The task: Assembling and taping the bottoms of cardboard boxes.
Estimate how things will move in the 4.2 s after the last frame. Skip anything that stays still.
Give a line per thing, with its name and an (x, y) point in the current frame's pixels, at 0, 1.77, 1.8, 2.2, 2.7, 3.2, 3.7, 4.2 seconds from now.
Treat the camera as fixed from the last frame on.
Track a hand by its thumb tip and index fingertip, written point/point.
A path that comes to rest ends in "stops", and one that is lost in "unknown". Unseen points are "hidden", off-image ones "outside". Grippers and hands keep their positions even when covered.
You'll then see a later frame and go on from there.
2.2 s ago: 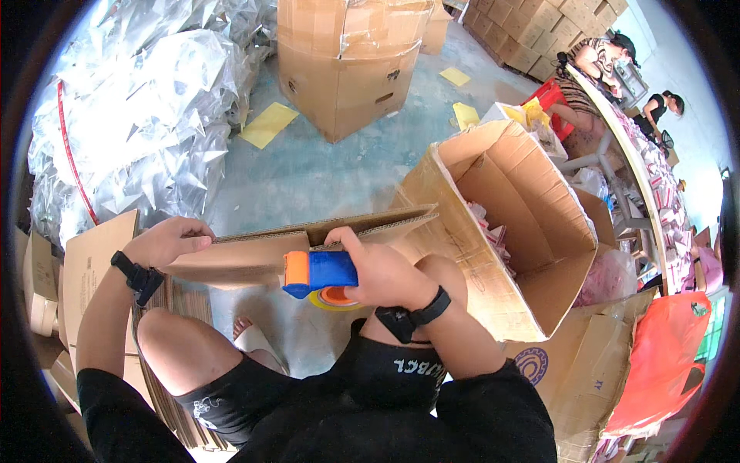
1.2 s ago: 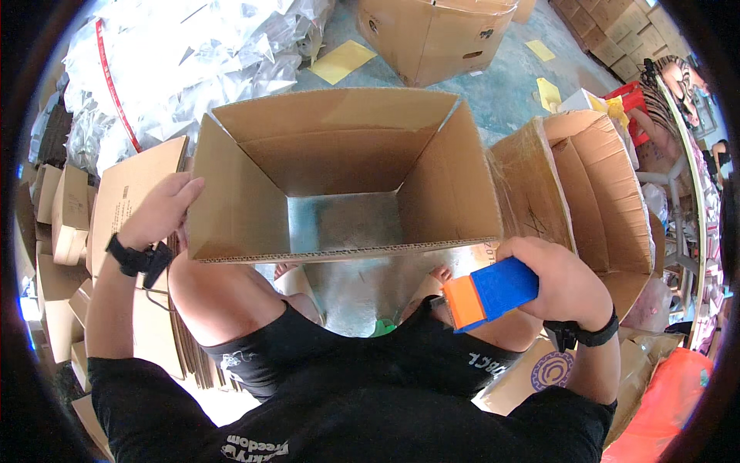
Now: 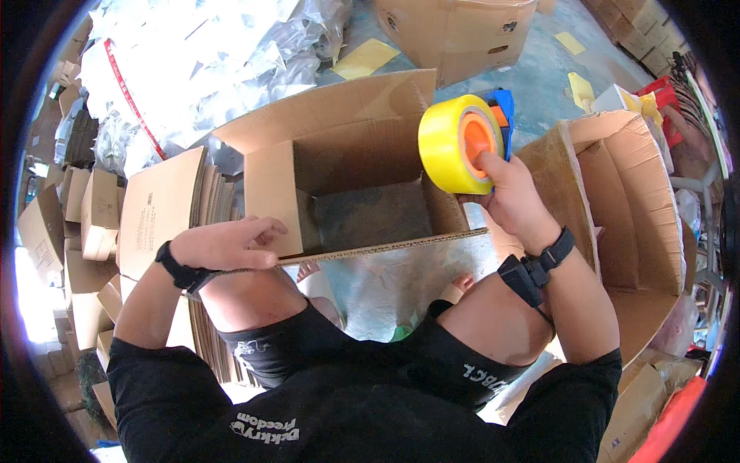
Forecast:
brown cardboard box: (353, 174) (361, 207) (365, 204) (350, 206) (347, 236) (351, 235) (336, 241) (334, 246)
blue and orange tape dispenser with yellow tape roll: (466, 141) (425, 314) (427, 313) (513, 126) (421, 212) (401, 222) (338, 223) (327, 228)
left hand: (277, 272)/(276, 231) (302, 183)/(256, 144) (307, 181)/(260, 141) (317, 180)/(268, 145) (316, 189)/(285, 145) (288, 152)/(281, 147) (289, 152)/(294, 163) (283, 154)/(287, 162)
right hand: (475, 154)/(458, 152) (443, 300)/(426, 277) (442, 311)/(426, 289) (523, 151)/(518, 118) (435, 214)/(423, 195) (410, 222)/(404, 191) (357, 259)/(358, 172) (343, 266)/(312, 205)

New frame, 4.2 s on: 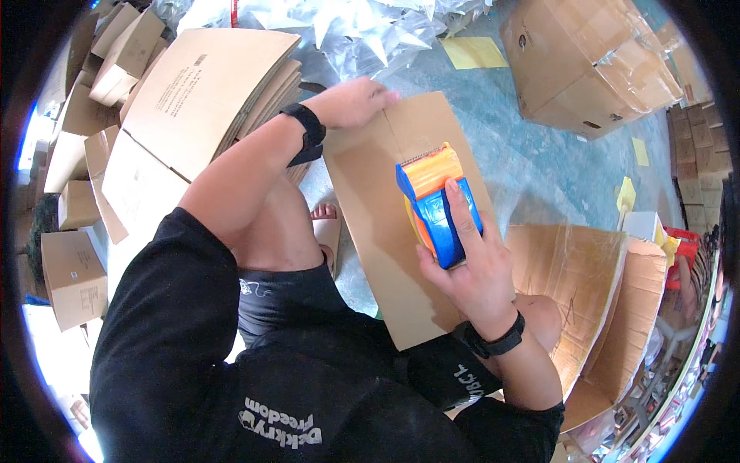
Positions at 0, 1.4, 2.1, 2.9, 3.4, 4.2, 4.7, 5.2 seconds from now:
brown cardboard box: (395, 214) (400, 219) (400, 219) (401, 219) (404, 214) (428, 218) (414, 215) (404, 203)
blue and orange tape dispenser with yellow tape roll: (439, 208) (429, 218) (419, 194) (421, 196) (418, 193) (496, 354) (474, 366) (470, 329)
left hand: (399, 98)/(386, 105) (373, 59)/(367, 64) (376, 76)/(370, 79) (380, 116)/(378, 114) (409, 102)/(372, 117) (410, 99)/(378, 109) (396, 80)/(359, 85) (393, 72)/(366, 86)
right hand: (424, 249)/(448, 182) (425, 255)/(436, 181) (419, 213)/(429, 173) (422, 214)/(432, 170) (420, 214)/(431, 171) (491, 395)/(501, 338) (470, 391)/(480, 361) (470, 347)/(476, 323)

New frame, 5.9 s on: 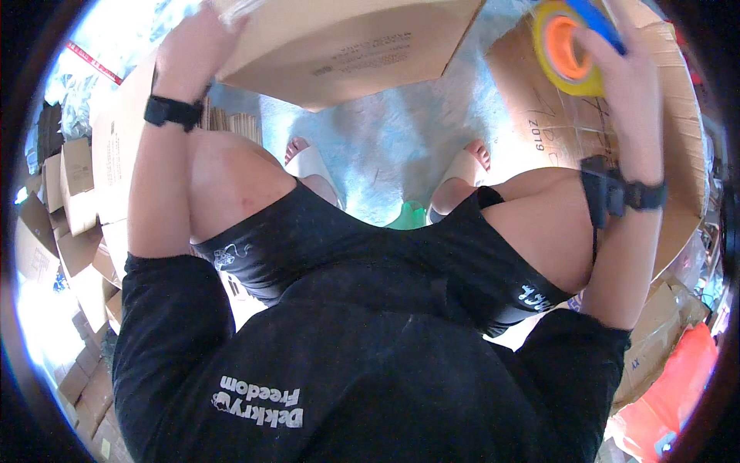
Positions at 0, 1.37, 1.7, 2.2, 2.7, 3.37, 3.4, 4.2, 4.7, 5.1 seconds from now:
brown cardboard box: (347, 41) outside stops
blue and orange tape dispenser with yellow tape roll: (576, 44) (645, 68) (656, 91) (638, 68) (636, 68) (638, 64) (638, 65) (640, 75) stops
left hand: (245, 13)/(211, 19) (476, 89)/(485, 78) (489, 83)/(480, 86) (499, 91)/(478, 87) (499, 89)/(478, 91) (493, 88)/(473, 91) stops
right hand: (587, 37)/(597, 0) (639, 17)/(607, 7) unknown

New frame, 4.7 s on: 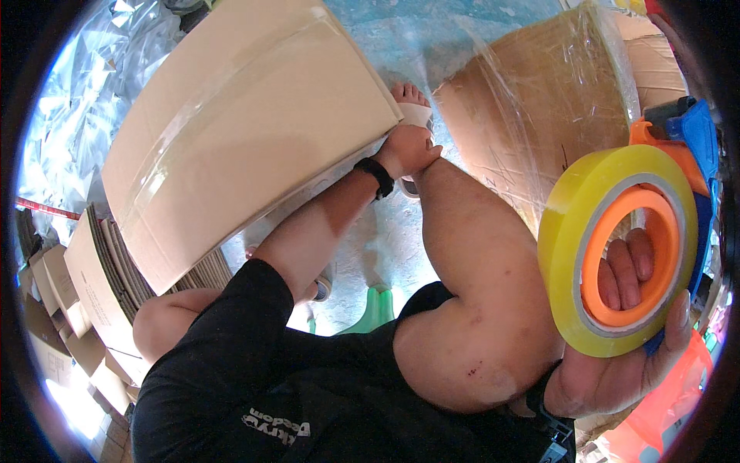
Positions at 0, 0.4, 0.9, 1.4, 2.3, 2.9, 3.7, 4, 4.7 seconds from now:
blue and orange tape dispenser with yellow tape roll: (627, 241) (626, 241) (628, 241) (625, 243) (642, 252) (639, 247) (626, 253) (620, 246) (626, 240)
left hand: (441, 152)/(423, 154) (440, 152)/(422, 159) (442, 149)/(424, 155) (437, 149)/(423, 149) (432, 153)/(421, 152) (428, 154)/(423, 157) (432, 155)/(423, 154) (415, 149)/(406, 147) (432, 149)/(422, 152)
right hand: (689, 306)/(661, 232) (687, 312)/(658, 232) (688, 309)/(658, 227) (688, 313)/(660, 226) (698, 332)/(677, 249) (693, 320)/(678, 260) (686, 341)/(662, 239) (685, 341)/(663, 232) (682, 327)/(660, 251)

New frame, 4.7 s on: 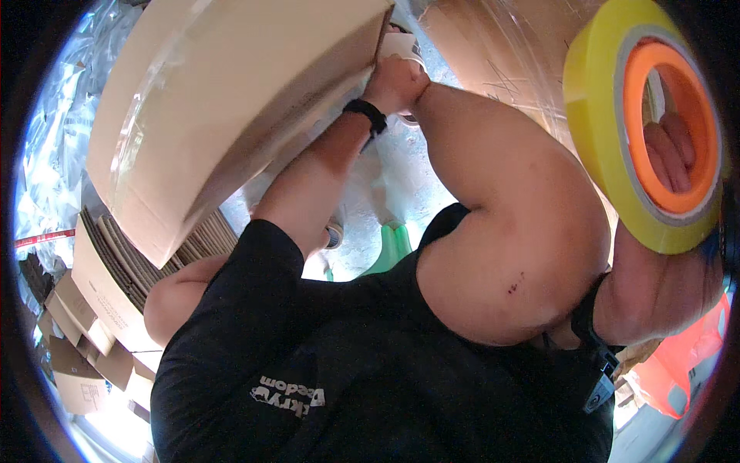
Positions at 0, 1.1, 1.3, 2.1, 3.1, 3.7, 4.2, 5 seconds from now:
blue and orange tape dispenser with yellow tape roll: (650, 122) (653, 163) (650, 157) (653, 127) (653, 128) (640, 110) (648, 106) (646, 110)
left hand: (424, 72)/(414, 78) (427, 79)/(417, 81) (427, 80)/(419, 80) (399, 98)/(385, 83) (407, 108)/(406, 76) (410, 117)/(405, 97) (493, 239)/(519, 171) (493, 261)/(531, 261)
right hand: (723, 218)/(685, 135) (682, 139)/(588, 40) (680, 153)/(616, 73) (721, 203)/(693, 134) (720, 203)/(692, 137) (708, 175)/(682, 128) (712, 163)/(701, 106) (707, 152)/(694, 100)

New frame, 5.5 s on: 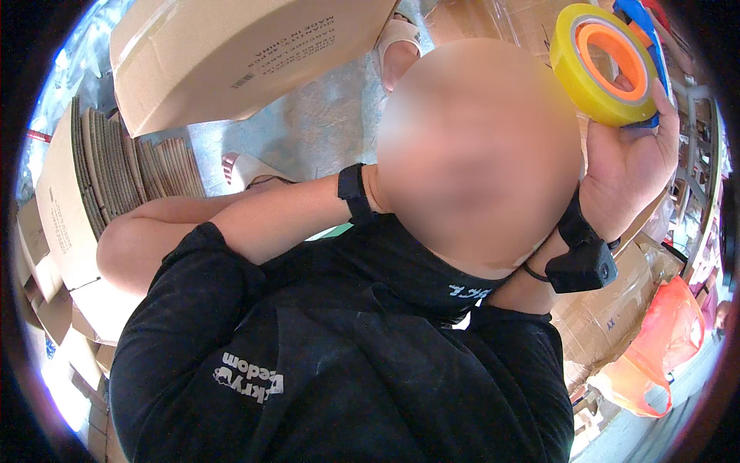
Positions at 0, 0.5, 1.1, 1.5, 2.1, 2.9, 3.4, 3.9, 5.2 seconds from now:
brown cardboard box: (243, 52) (243, 52) (243, 52) (276, 27) (340, 10) (294, 16) (294, 16) (332, 12) (344, 19)
blue and orange tape dispenser with yellow tape roll: (608, 64) (607, 63) (588, 32) (683, 119) (627, 127) (454, 186) (497, 181) (562, 270) (508, 324)
left hand: (486, 185)/(513, 169) (502, 192)/(520, 160) outside (163, 57)/(171, 85) (317, 82)/(335, 145) (197, 55)/(208, 65) (208, 50)/(195, 68) (327, 107)/(304, 24) (319, 105)/(344, 54)
right hand: (657, 85)/(649, 60) (660, 88)/(646, 60) (645, 65)/(626, 29) unknown

